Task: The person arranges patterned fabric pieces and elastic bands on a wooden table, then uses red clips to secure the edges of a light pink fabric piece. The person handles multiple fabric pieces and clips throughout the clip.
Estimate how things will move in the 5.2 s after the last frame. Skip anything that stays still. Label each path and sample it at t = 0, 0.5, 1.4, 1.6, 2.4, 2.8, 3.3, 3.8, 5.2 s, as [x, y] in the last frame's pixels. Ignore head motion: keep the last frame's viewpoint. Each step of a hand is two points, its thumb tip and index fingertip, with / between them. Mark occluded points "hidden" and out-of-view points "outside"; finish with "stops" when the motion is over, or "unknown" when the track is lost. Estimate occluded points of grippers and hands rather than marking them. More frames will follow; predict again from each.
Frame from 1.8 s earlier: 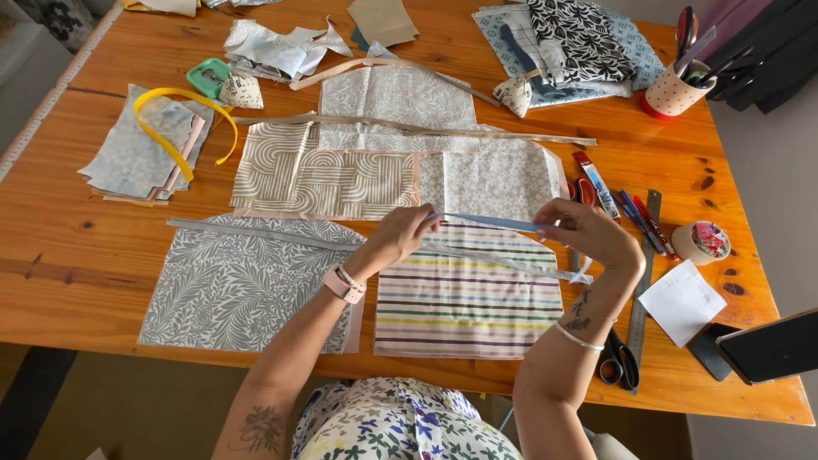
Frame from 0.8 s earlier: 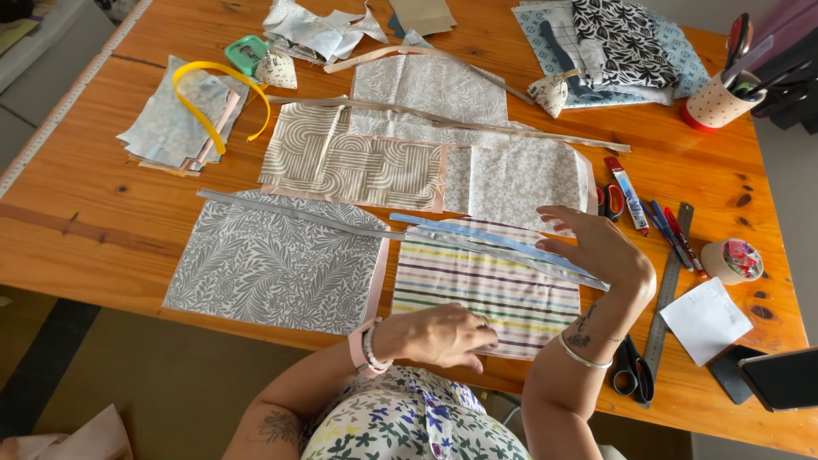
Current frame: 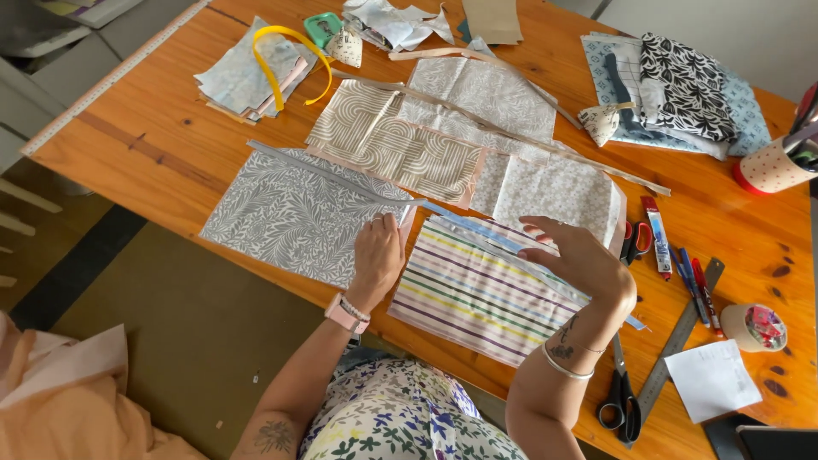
left hand: [400, 232]/[391, 228] [376, 242]/[369, 228] [302, 138]/[296, 108] [310, 102]/[295, 63] [275, 54]/[259, 28] [339, 187]/[353, 148] [362, 225]/[376, 178] [353, 130]/[338, 97] [280, 168]/[280, 156]
right hand: [522, 253]/[517, 220] [408, 279]/[398, 255] [338, 209]/[342, 188] [327, 213]/[333, 193] [404, 210]/[405, 197] [497, 274]/[514, 248] [444, 205]/[454, 179] [412, 165]/[427, 144] [365, 184]/[367, 180]

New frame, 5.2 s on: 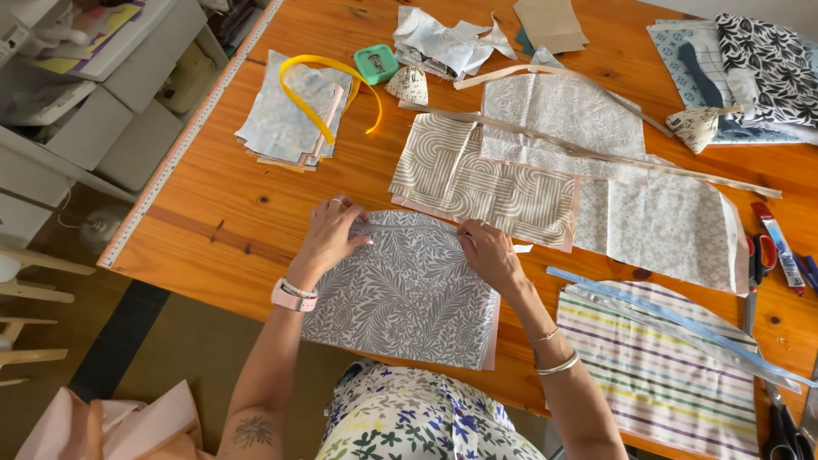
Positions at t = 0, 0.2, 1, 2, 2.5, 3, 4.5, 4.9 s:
grey zipper tape: [415, 224] [416, 229] [457, 253] [464, 242] [473, 230] [491, 228] [583, 224] [573, 216]
grey leaf-print fabric piece: [403, 291] [403, 291] [403, 291] [410, 303] [421, 289] [457, 289] [591, 280] [580, 275]
left hand: [368, 238]/[364, 225] [360, 229]/[360, 225] [348, 238]/[340, 226] [354, 220]/[356, 218] [402, 208]/[403, 198] [436, 217]/[441, 205] [502, 210]/[494, 214] [496, 214]/[488, 217]
right hand: [456, 239]/[457, 234] [471, 238]/[470, 233] [398, 239]/[396, 237] [372, 221]/[376, 212] [421, 208]/[420, 201] [495, 247]/[500, 239] outside [806, 236]/outside

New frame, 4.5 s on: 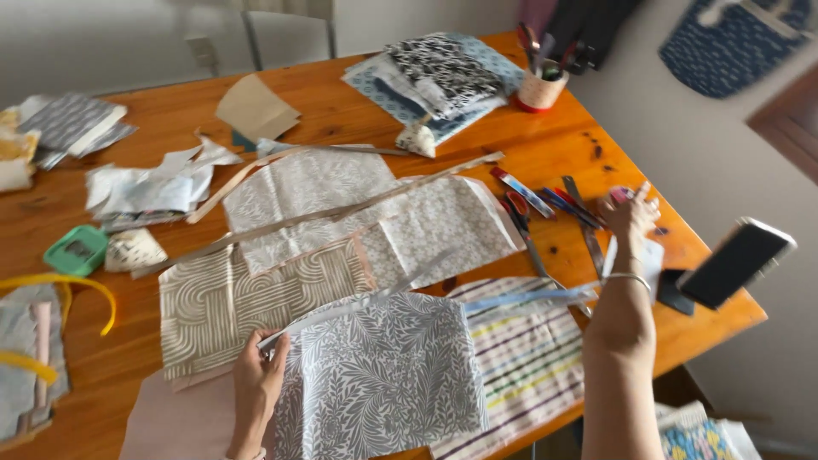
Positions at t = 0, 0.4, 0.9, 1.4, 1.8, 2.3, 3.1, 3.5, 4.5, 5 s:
grey zipper tape: [364, 300] [346, 308] [338, 316] [337, 320] [337, 322] [347, 318] [351, 318] [310, 323] [294, 342] [305, 331]
grey leaf-print fabric piece: [377, 377] [369, 386] [356, 396] [361, 396] [359, 396] [358, 400] [352, 407] [349, 402] [335, 413] [338, 406]
small round tub of clips: [620, 199] [538, 186] [289, 280] [292, 285] [271, 302] stops
pale sewing clip: hidden hidden hidden hidden hidden [255, 340] [268, 349] hidden hidden hidden
left hand: [286, 337]/[286, 342] [276, 354]/[276, 356] [269, 359]/[266, 359] [274, 358]/[273, 362] [271, 361]/[269, 365] [268, 361]/[266, 366] [264, 369]/[264, 368] [266, 372]/[251, 363] [279, 355]/[281, 353] [285, 350]/[285, 345]
right hand: [600, 199]/[652, 182] [523, 196]/[553, 162] [294, 297]/[288, 248] [302, 276]/[296, 273] [272, 310]/[272, 302] [262, 337]/[256, 340] [273, 351]/[252, 340] [290, 348]/[275, 327] [292, 346]/[283, 342] [307, 272]/[299, 264]

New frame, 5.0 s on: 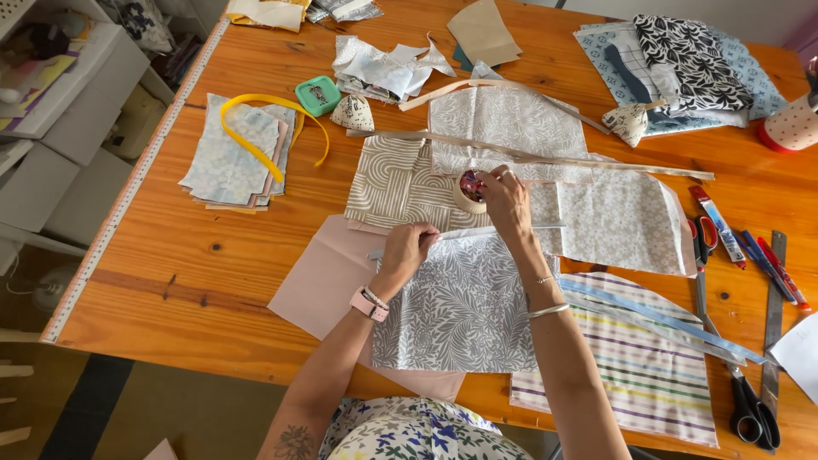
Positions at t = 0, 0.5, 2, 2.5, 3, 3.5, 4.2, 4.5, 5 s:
left hand: [440, 238]/[441, 235] [439, 238]/[441, 235] [456, 237]/[457, 236] [463, 234]/[462, 232] [456, 241]/[454, 233] stops
right hand: [481, 188]/[479, 177] [446, 218]/[445, 199] [483, 233]/[482, 225] [479, 193]/[479, 178] [480, 188]/[480, 183] [481, 188]/[480, 188] [481, 192]/[482, 186] [481, 193]/[475, 185] [459, 211]/[456, 209]

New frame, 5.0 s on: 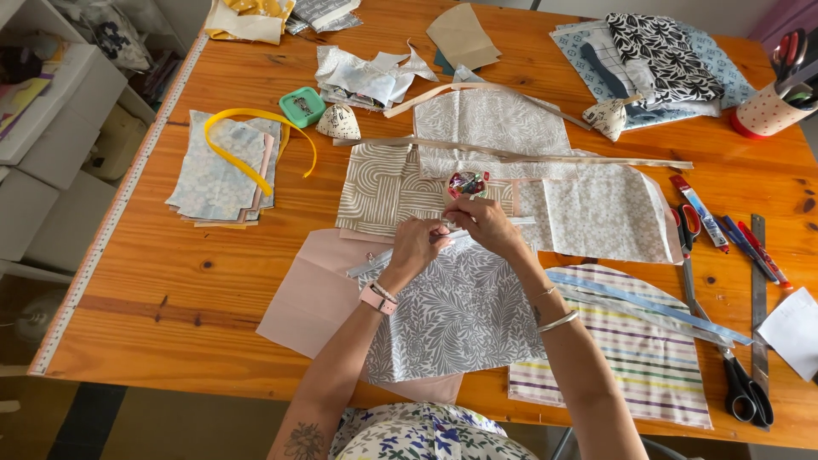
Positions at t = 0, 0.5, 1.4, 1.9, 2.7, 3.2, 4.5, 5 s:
grey zipper tape: [452, 235] [448, 234] [452, 232] [451, 231] [429, 236] stops
pale sewing clip: [371, 256] [370, 256] hidden hidden [351, 267] [350, 266] [344, 269] [342, 271]
left hand: [450, 243]/[448, 236] [449, 243]/[447, 237] [459, 241]/[456, 234] [454, 238]/[453, 232] [466, 233]/[465, 231] [467, 233]/[463, 232] [459, 230]/[457, 227] [479, 231]/[476, 232]
right hand: [448, 214]/[445, 212] [445, 219]/[440, 219] [475, 235]/[478, 230] [481, 237]/[486, 233] [480, 204]/[481, 198] [475, 192]/[472, 190] [494, 231]/[492, 224] [498, 231]/[498, 222]

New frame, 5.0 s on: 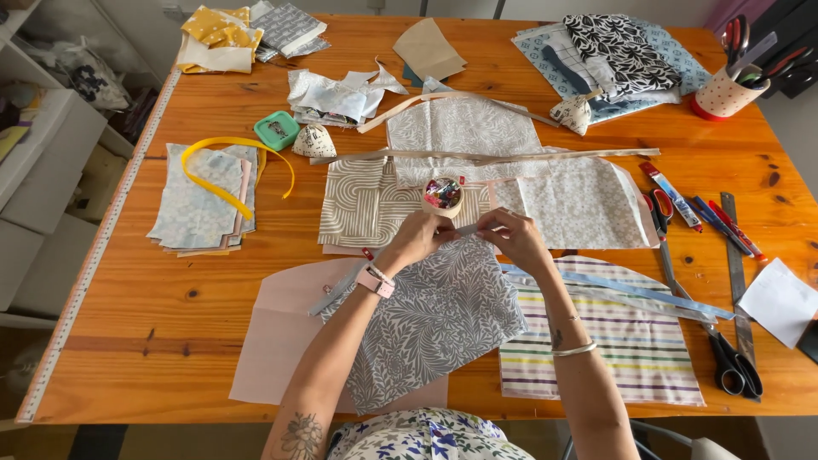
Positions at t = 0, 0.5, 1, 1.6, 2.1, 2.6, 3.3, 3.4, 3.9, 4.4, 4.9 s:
grey zipper tape: [406, 243] [405, 243] [400, 241] [393, 244] [397, 245] [398, 243] [384, 251] [389, 254] [389, 278] [389, 278] hidden
grey leaf-print fabric piece: [428, 317] [427, 317] [426, 316] [423, 317] [425, 319] [426, 317] [408, 317] [403, 321] [382, 344] [382, 344] hidden
light pink fabric piece: [289, 337] [289, 337] [289, 337] [289, 337] [289, 337] [289, 337] [286, 360] [260, 340] [230, 405] [256, 451] outside
red sewing clip: [368, 254] [366, 255] [367, 252] [360, 255] [364, 256] [365, 254] [354, 263] [361, 255] [344, 274] hidden hidden
pale sewing clip: [327, 289] [325, 288] [327, 287] [322, 292] [324, 292] [324, 290] [319, 289] [318, 270] hidden hidden hidden
green sewing clip: hidden hidden hidden hidden hidden hidden [425, 234] [424, 242] [419, 283] [419, 283] hidden
left hand: [459, 236]/[456, 238] [463, 238]/[460, 235] [467, 233]/[469, 233] [463, 232]/[463, 232] [466, 232]/[469, 231] [466, 232]/[464, 230] [273, 301]/[260, 295] [227, 302]/[217, 290] [295, 349]/[288, 322] [405, 381]/[386, 314] [273, 290]/[276, 293]
right hand: [477, 234]/[476, 226] [480, 233]/[483, 227] [475, 219]/[479, 210] [456, 179]/[457, 178] [480, 217]/[472, 213] [469, 238]/[449, 206] [459, 248]/[453, 234] [465, 259]/[459, 248] [408, 335]/[401, 300] [405, 355]/[412, 293] [432, 303]/[427, 292]

